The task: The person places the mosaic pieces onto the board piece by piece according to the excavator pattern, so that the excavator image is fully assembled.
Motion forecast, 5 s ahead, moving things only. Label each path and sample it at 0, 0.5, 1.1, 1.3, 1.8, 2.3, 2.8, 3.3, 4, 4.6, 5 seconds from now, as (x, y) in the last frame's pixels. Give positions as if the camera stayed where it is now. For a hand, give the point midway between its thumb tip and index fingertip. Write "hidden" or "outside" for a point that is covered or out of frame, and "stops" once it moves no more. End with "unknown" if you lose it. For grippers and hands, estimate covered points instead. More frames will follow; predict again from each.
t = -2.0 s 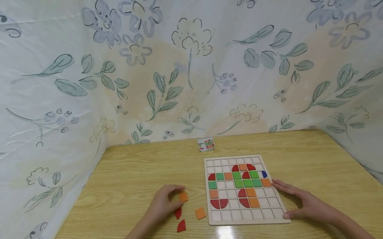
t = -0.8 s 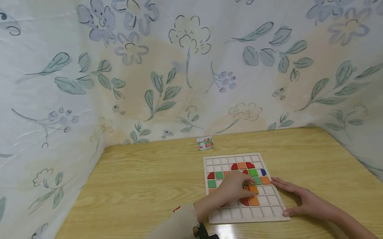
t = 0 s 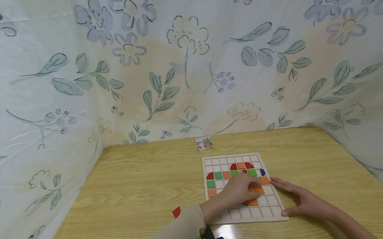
orange square tile: (199, 213) (199, 213) (199, 213) (199, 213) (199, 213) (199, 211) (198, 209) (225, 199) (259, 199) (262, 200) (263, 199)
left hand: (264, 191) (251, 191) (205, 190) (202, 195) (204, 211) (203, 213) (202, 211) (229, 201) (265, 200) (268, 201) (269, 201)

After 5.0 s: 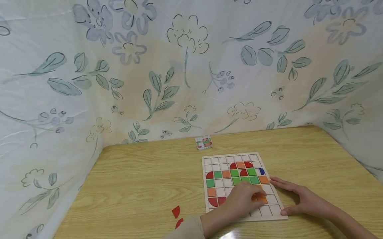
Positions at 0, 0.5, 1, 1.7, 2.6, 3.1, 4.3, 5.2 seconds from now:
red quarter-circle tile: (176, 212) (176, 212) (176, 203) (177, 191) (181, 190) (212, 176) (267, 188) (267, 190)
left hand: (268, 200) (254, 199) (197, 208) (183, 192) (185, 190) (218, 178) (272, 187) (211, 197)

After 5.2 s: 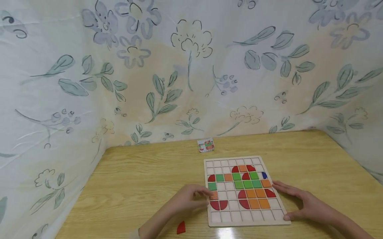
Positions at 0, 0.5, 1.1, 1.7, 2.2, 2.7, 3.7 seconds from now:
red quarter-circle tile: (181, 228) (181, 227) (180, 198) (182, 200) (182, 200) (185, 197) (265, 200)
left hand: (214, 201) (188, 231) (185, 198) (187, 199) (187, 199) (189, 198) (271, 201)

